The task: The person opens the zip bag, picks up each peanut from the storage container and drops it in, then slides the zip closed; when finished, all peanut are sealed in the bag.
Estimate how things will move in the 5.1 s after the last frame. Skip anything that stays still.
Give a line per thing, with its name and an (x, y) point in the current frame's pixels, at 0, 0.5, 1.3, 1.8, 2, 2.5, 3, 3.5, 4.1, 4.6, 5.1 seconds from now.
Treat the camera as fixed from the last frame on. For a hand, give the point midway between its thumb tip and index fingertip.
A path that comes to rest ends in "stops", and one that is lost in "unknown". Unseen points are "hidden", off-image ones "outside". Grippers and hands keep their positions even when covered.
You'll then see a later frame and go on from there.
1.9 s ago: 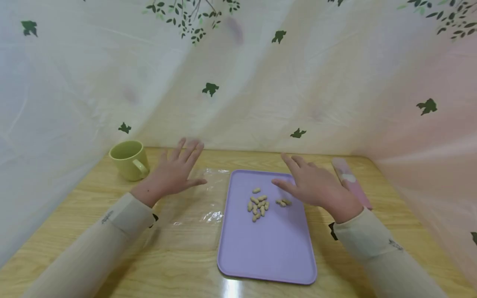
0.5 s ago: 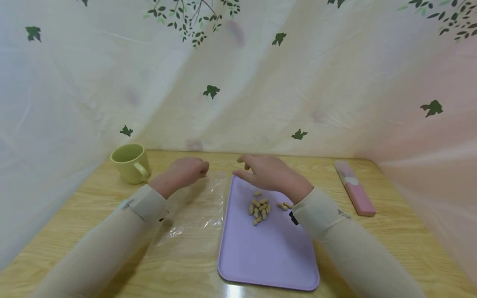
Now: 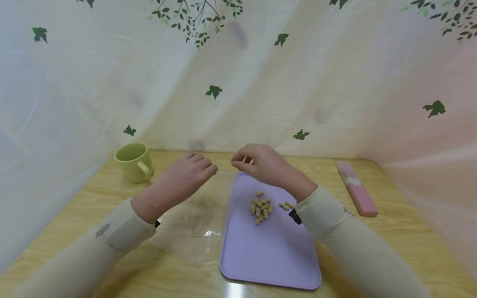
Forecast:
clear plastic zip bag: (194, 214) (196, 217) (197, 220) (198, 221) (199, 221) (202, 216) (203, 216) (205, 215) (211, 210) (212, 203) (207, 193)
left hand: (210, 172) (212, 175) (211, 180) (216, 181) (219, 179) (219, 173) (222, 171) (222, 170) (222, 179) (217, 182) (203, 164)
right hand: (233, 165) (231, 175) (226, 183) (222, 183) (224, 181) (228, 173) (227, 172) (229, 169) (239, 161) (246, 158) (243, 171)

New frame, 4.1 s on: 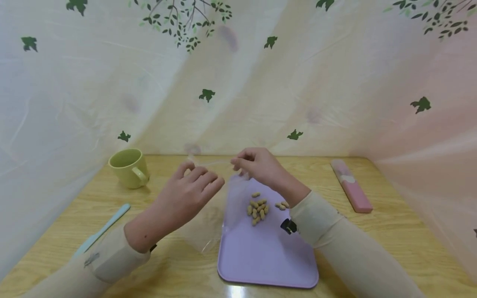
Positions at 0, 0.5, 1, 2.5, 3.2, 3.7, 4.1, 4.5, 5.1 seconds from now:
clear plastic zip bag: (205, 211) (206, 205) (201, 194) (199, 205) stops
peanut in shell: (285, 205) (285, 205) (285, 205) (285, 205) (285, 204) (284, 205) (282, 198) (279, 189) (272, 181)
left hand: (216, 181) (210, 183) (196, 167) (209, 177) stops
right hand: (232, 162) (239, 160) (237, 172) (272, 181) (285, 203) (283, 205) (283, 199) (280, 190) (271, 180)

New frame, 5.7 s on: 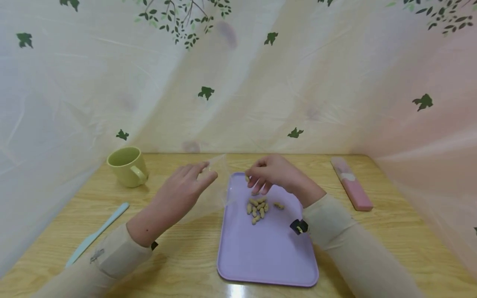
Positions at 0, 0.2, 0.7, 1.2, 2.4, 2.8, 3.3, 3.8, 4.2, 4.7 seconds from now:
peanut in shell: (247, 179) (242, 180) (236, 182) hidden hidden hidden hidden hidden hidden hidden
peanut in shell: (279, 205) (279, 205) (279, 205) (279, 205) (279, 205) (278, 207) (277, 206) (276, 198) (264, 188) (249, 181)
right hand: (247, 176) (241, 177) (234, 179) (238, 174) (279, 201) (277, 205) (277, 205) (277, 196) (265, 188) (248, 178)

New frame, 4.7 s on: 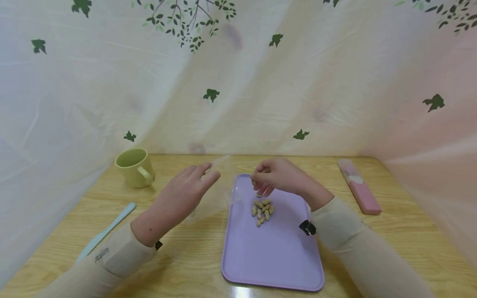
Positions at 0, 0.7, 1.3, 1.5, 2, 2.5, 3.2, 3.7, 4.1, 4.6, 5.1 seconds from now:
peanut in shell: (253, 182) (240, 186) hidden hidden hidden hidden hidden hidden hidden hidden hidden
peanut in shell: (260, 195) (260, 195) (260, 195) (260, 195) (260, 195) (258, 195) (257, 194) (258, 190) (253, 178) (242, 178) (237, 183)
right hand: (252, 180) (239, 183) (245, 179) (252, 178) (260, 183) (260, 195) (256, 194) (258, 188) (254, 176) (244, 175) (238, 180)

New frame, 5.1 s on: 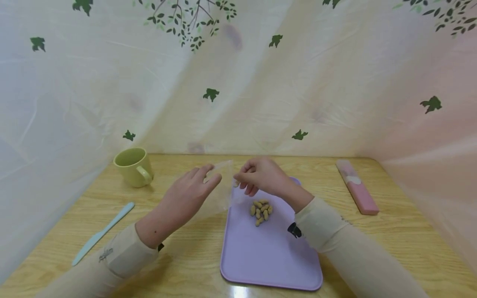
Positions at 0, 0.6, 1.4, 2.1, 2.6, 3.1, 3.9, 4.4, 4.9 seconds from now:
peanut in shell: (264, 201) (264, 201) (262, 203) (264, 199) (259, 187) (240, 185) hidden hidden hidden
right hand: (237, 179) (248, 176) (264, 203) (266, 199) (262, 188) (242, 186) (239, 188) (256, 196) (256, 206)

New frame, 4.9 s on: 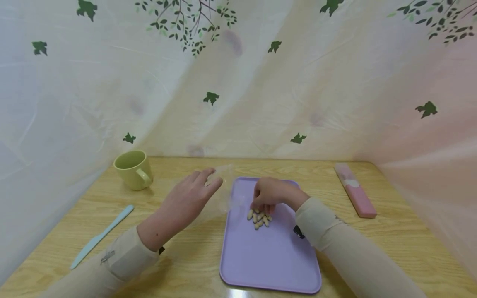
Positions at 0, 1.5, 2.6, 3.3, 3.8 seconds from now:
peanut in shell: (255, 209) (251, 186) hidden hidden hidden
right hand: (255, 208) (251, 184) (245, 188) (252, 207) (249, 214)

